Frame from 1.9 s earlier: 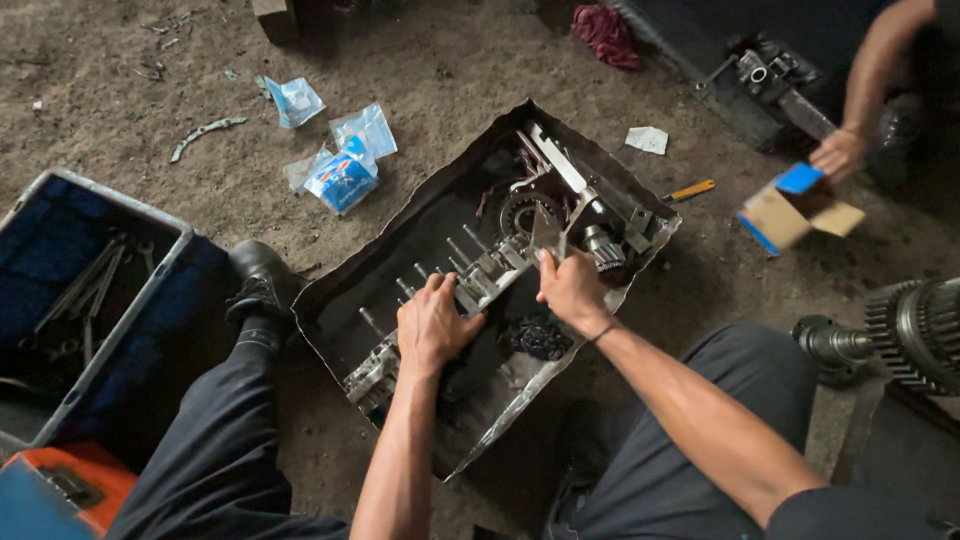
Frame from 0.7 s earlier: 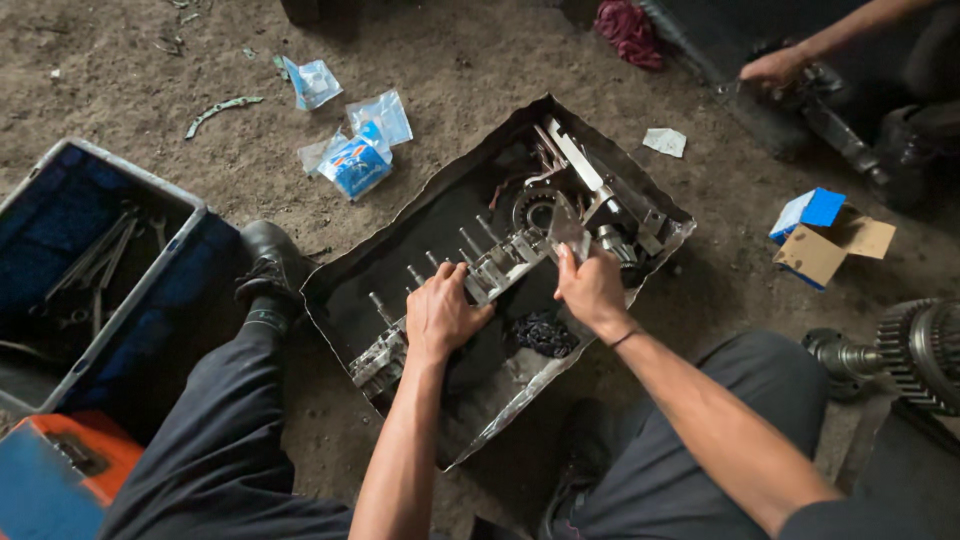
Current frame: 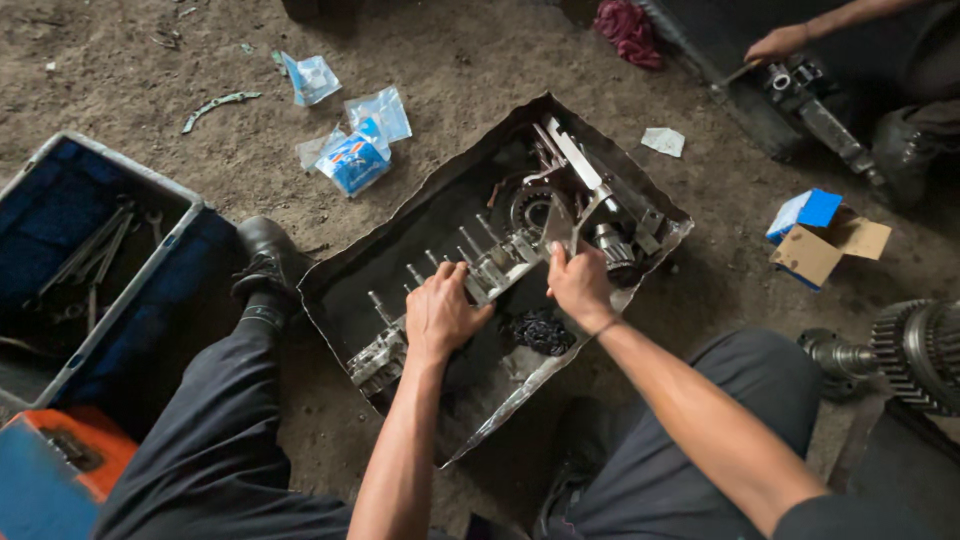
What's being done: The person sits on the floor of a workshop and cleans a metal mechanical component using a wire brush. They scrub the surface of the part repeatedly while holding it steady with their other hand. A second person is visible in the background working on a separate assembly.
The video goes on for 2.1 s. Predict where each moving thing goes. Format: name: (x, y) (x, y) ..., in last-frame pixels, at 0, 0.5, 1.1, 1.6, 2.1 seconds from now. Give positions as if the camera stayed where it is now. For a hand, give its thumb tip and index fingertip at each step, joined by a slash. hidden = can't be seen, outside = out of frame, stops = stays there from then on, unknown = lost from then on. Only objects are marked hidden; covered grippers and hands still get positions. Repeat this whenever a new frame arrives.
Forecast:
flat metal scraper: (561, 225) (572, 227) (565, 225) (565, 200) (549, 206)
right hand: (554, 246)/(552, 267) (553, 246)/(553, 284) (550, 245)/(556, 281) (560, 227)/(577, 256) (549, 224)/(564, 221)

